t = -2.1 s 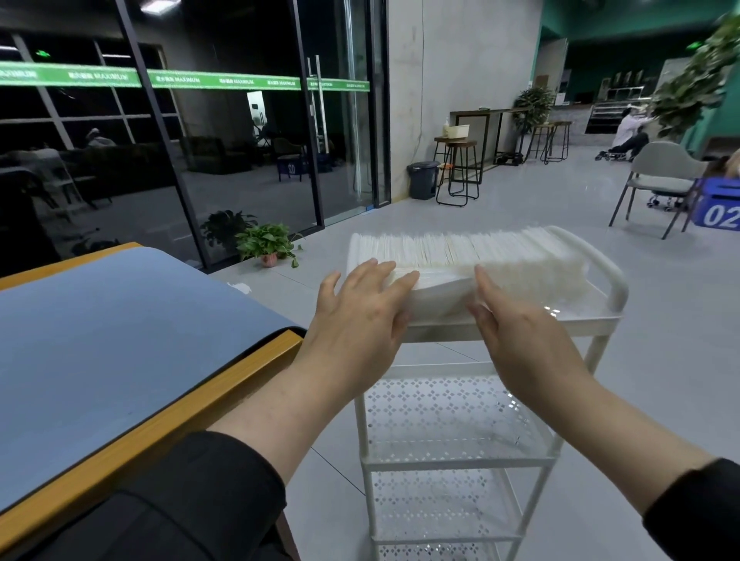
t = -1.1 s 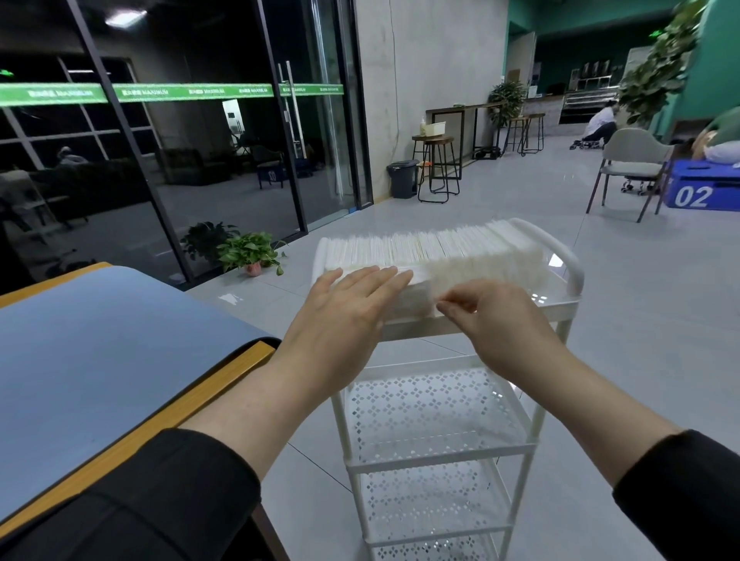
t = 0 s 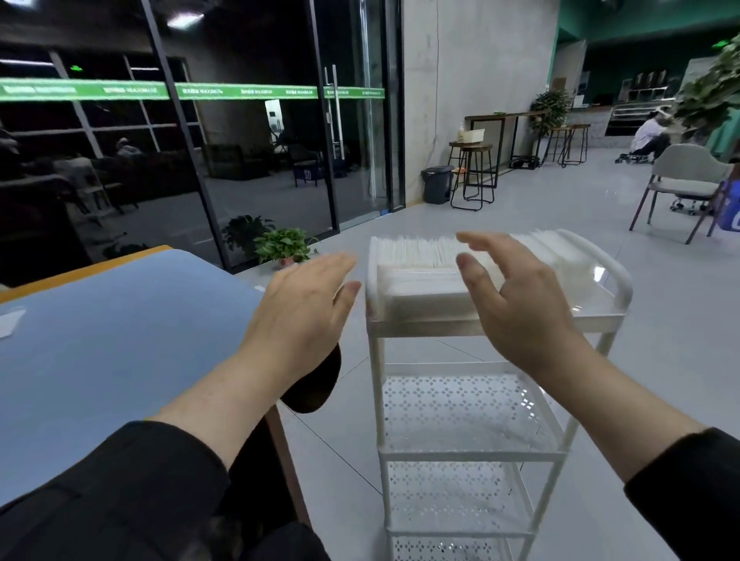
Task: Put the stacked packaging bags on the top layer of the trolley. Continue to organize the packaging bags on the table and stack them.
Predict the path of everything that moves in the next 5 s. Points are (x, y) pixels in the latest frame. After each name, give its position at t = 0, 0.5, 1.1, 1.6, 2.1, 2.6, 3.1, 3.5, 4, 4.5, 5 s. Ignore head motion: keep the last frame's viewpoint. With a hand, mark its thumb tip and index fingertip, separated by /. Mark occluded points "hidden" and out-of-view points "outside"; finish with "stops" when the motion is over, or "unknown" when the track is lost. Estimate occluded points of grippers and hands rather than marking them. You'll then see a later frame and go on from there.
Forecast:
left hand: (353, 278)/(353, 256) outside outside outside outside outside outside outside outside outside outside
right hand: (465, 254)/(459, 233) outside outside outside outside outside outside outside outside outside outside

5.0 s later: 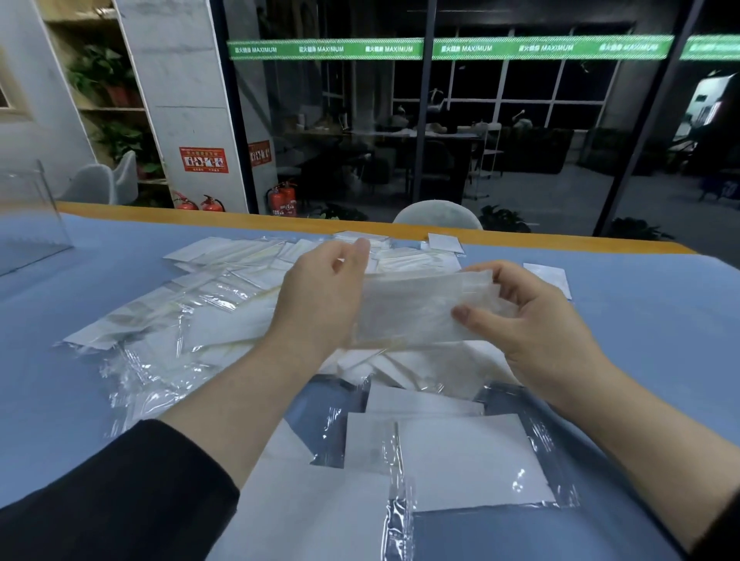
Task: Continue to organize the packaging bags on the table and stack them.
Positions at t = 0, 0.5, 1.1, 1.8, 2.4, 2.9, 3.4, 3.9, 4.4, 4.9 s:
stack of white packaging bags: (419, 308) (432, 332) (394, 243) (345, 238) (330, 228) (327, 224) (428, 312) (457, 334) (459, 342) (359, 199)
left hand: (365, 237)/(363, 279) (409, 267)/(417, 277) (366, 261)/(368, 255) (316, 249)/(328, 223) (305, 244)/(316, 221) (316, 242)/(301, 196) (400, 307)/(420, 273) (455, 286)/(443, 319) (453, 288)/(444, 305) (333, 232)/(333, 222)
right hand: (454, 309)/(455, 285) (437, 329)/(447, 275) (491, 260)/(496, 240) (425, 267)/(414, 228) (400, 266)/(391, 252) (457, 222)/(464, 230) (471, 328)/(479, 300) (447, 348)/(454, 290) (474, 339)/(464, 317) (474, 258)/(490, 217)

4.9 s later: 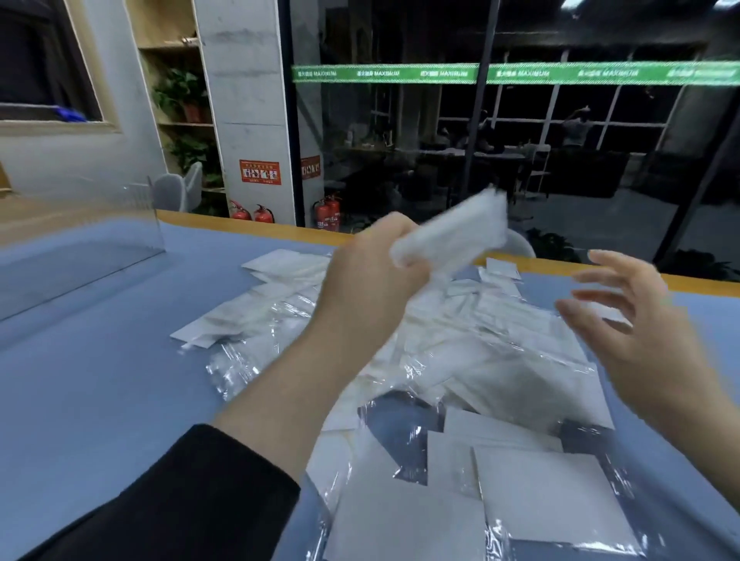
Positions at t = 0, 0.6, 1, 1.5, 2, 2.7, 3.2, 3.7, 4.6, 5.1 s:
stack of white packaging bags: (453, 235) (362, 248) (355, 244) (412, 276) (472, 344) (487, 367) (701, 372) outside outside outside
left hand: (425, 262)/(427, 254) (339, 270)/(337, 265) (337, 266)/(334, 259) (401, 302)/(411, 278) (453, 337)/(450, 317) (479, 377)/(478, 328) (664, 385)/(684, 321) outside outside outside
right hand: (564, 298)/(575, 257) (390, 325)/(398, 283) (439, 274)/(445, 288) (538, 321)/(513, 318) (525, 340)/(510, 335) (523, 326)/(515, 320) (728, 364)/outside outside outside outside

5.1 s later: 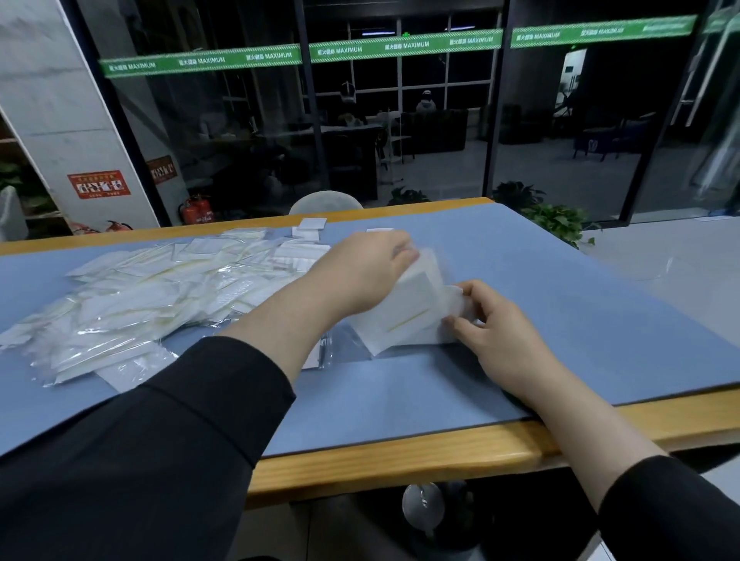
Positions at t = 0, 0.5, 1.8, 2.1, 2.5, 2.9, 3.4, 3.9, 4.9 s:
stack of white packaging bags: (407, 303) (428, 307) (399, 305) (404, 301) (412, 318) (416, 318) (420, 322) (418, 313) (90, 347)
left hand: (411, 246)/(399, 266) (415, 326)/(420, 303) (379, 316)/(388, 290) (376, 311)/(395, 295) (404, 330)/(407, 303) (359, 254)/(383, 281) (381, 270)/(388, 290) (412, 300)/(379, 258) (89, 355)/(52, 352)
right hand: (446, 316)/(444, 303) (448, 313)/(457, 274) (432, 363)/(438, 343) (436, 328)/(446, 318) (429, 320)/(444, 273) (425, 326)/(435, 291) (422, 340)/(429, 302) (439, 317)/(436, 293) (253, 361)/(260, 331)

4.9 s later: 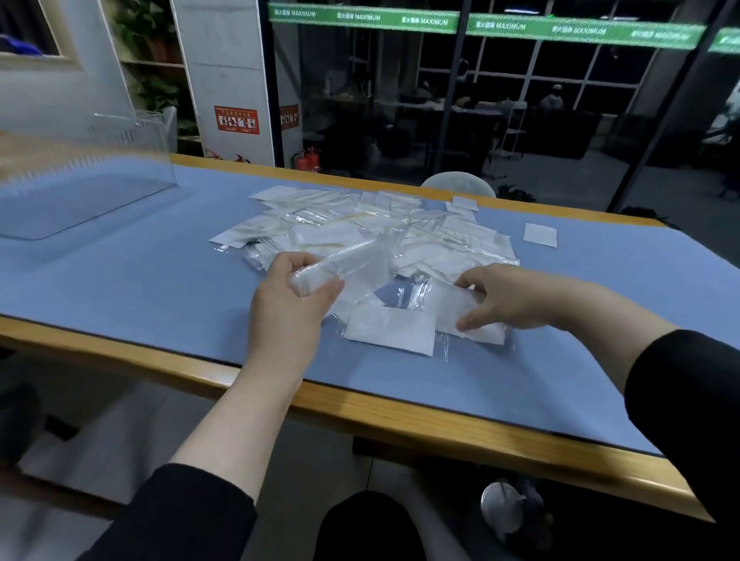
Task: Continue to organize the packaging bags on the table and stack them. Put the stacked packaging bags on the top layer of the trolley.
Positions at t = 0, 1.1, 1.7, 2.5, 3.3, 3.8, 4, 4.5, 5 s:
stack of white packaging bags: (345, 271) (339, 263) (518, 324) (508, 329) outside hidden hidden hidden hidden
left hand: (340, 277)/(321, 266) (333, 269)/(310, 259) (513, 298)/(494, 304) (465, 284)/(483, 290) outside unknown
right hand: (456, 325)/(458, 298) (460, 308)/(481, 314) (524, 338)/(562, 260) (518, 340)/(519, 304) outside unknown

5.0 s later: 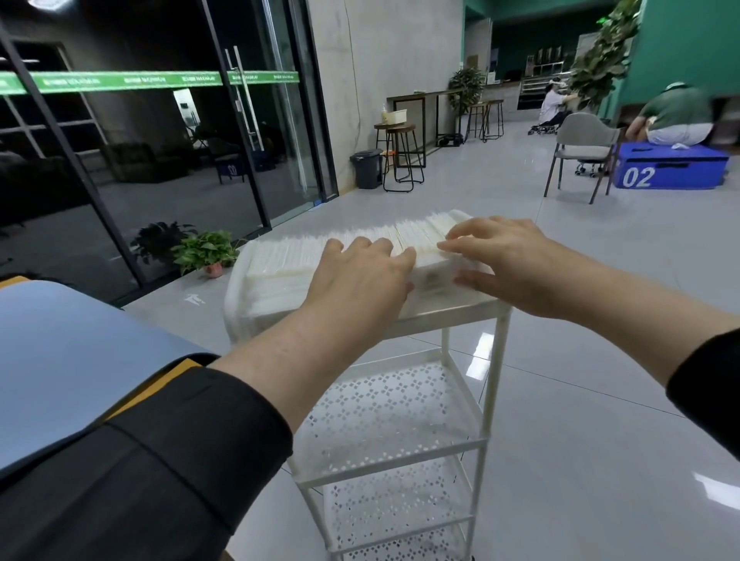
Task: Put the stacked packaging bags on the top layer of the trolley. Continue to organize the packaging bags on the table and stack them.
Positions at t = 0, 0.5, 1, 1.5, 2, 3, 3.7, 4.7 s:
left hand: (410, 275)/(404, 253) (394, 264)/(385, 246) outside unknown
right hand: (454, 278)/(438, 246) (440, 260)/(425, 229) outside outside outside outside outside outside

